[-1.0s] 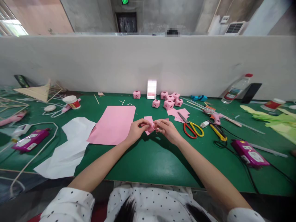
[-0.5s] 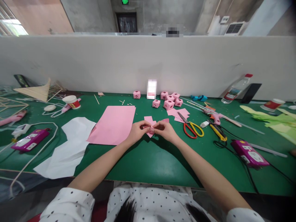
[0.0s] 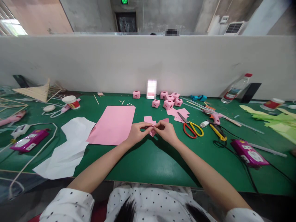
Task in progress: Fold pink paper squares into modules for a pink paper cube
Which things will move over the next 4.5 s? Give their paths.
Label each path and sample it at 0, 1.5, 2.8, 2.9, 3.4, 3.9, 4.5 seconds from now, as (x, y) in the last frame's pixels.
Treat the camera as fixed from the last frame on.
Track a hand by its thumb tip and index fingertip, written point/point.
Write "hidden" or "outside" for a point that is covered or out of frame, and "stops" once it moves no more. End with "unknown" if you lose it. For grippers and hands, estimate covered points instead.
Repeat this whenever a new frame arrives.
left hand: (152, 128)/(154, 126) (152, 126)/(153, 126) (152, 128)/(154, 128) (152, 129)/(154, 127) (151, 128)/(151, 128) (151, 128)/(152, 130) (148, 122)/(147, 124)
right hand: (154, 128)/(155, 129) (153, 128)/(153, 130) (153, 128)/(156, 130) (153, 129)/(155, 131) (151, 130)/(152, 136) (151, 131)/(152, 135) (153, 126)/(151, 124)

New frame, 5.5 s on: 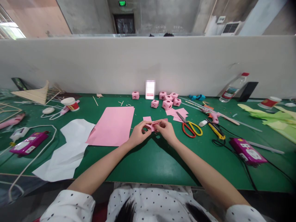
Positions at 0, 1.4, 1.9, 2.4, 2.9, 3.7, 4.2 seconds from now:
left hand: (152, 130)/(154, 124) (149, 126)/(149, 126) (149, 127)/(150, 128) (150, 129)/(150, 130) (149, 128)/(148, 130) (149, 129)/(150, 130) (143, 124)/(143, 125)
right hand: (154, 125)/(153, 123) (153, 127)/(152, 128) (153, 127)/(152, 129) (152, 129)/(153, 131) (155, 129)/(156, 130) (152, 130)/(152, 132) (156, 126)/(157, 129)

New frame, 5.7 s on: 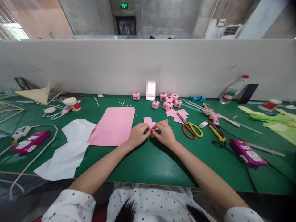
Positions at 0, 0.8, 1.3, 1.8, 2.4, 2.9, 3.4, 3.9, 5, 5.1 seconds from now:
folded pink paper module: (152, 129) (152, 128) (152, 128) (157, 124) (165, 122) stops
small pink paper square: hidden hidden hidden hidden (172, 116) (166, 123) (152, 125) (152, 122) (151, 125) (151, 125)
left hand: (151, 130)/(150, 132) (149, 128)/(148, 130) (150, 130)/(149, 132) (147, 127)/(147, 128) (148, 128)/(149, 122) (151, 132)/(151, 123) (150, 131)/(151, 123) (150, 128)/(151, 117) (148, 125)/(149, 118) (147, 125)/(148, 118)
right hand: (153, 130)/(153, 131) (154, 128)/(153, 129) (153, 130)/(155, 133) (160, 121)/(160, 123) (171, 119)/(170, 118) (162, 122)/(160, 121) (154, 128)/(153, 123) (157, 123)/(156, 120) (153, 127)/(154, 120) (153, 127)/(154, 120)

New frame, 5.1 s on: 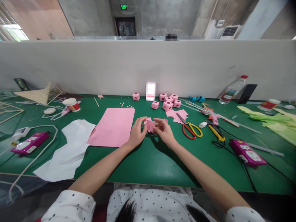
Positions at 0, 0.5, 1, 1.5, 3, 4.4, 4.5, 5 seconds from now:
left hand: (146, 125)/(147, 118) (150, 127)/(150, 127) (150, 126)/(150, 122) (152, 128)/(151, 121) (151, 128)/(151, 131) (147, 122)/(147, 126) stops
right hand: (153, 128)/(154, 120) (154, 128)/(153, 121) (153, 128)/(152, 123) (155, 126)/(153, 123) (153, 130)/(154, 129) stops

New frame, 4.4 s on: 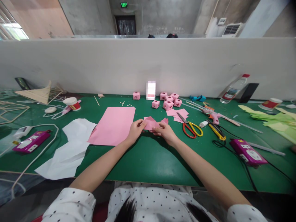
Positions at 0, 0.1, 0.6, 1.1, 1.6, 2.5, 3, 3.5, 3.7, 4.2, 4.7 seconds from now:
left hand: (148, 121)/(148, 125) (150, 122)/(149, 126) (149, 122)/(149, 124) (154, 130)/(152, 128) (152, 126)/(150, 129) (152, 126)/(153, 126) (152, 126)/(152, 128) (151, 126)/(151, 125) (151, 127)/(151, 126) (152, 127)/(152, 128) (152, 128)/(152, 129)
right hand: (152, 128)/(153, 126) (153, 126)/(154, 125) (153, 126)/(153, 127) (157, 121)/(157, 125) (156, 124)/(155, 124) (153, 127)/(152, 122) stops

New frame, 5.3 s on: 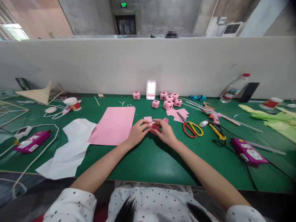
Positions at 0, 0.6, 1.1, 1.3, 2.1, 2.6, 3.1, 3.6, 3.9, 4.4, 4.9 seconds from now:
left hand: (151, 129)/(152, 129) (153, 127)/(153, 125) (157, 134)/(152, 121) (151, 128)/(150, 120) (150, 127)/(150, 126) (151, 128)/(153, 127) (153, 127)/(152, 125) (153, 129)/(155, 124) (152, 127)/(153, 127) (151, 128)/(152, 128) (151, 132)/(152, 133)
right hand: (154, 130)/(153, 120) (156, 127)/(154, 122) (156, 124)/(154, 124) (154, 125)/(154, 126) (151, 127)/(152, 126) (153, 127)/(152, 128) (156, 122)/(155, 123) (155, 127)/(155, 130) (153, 130)/(154, 132) (153, 129)/(154, 133) (154, 132)/(153, 134)

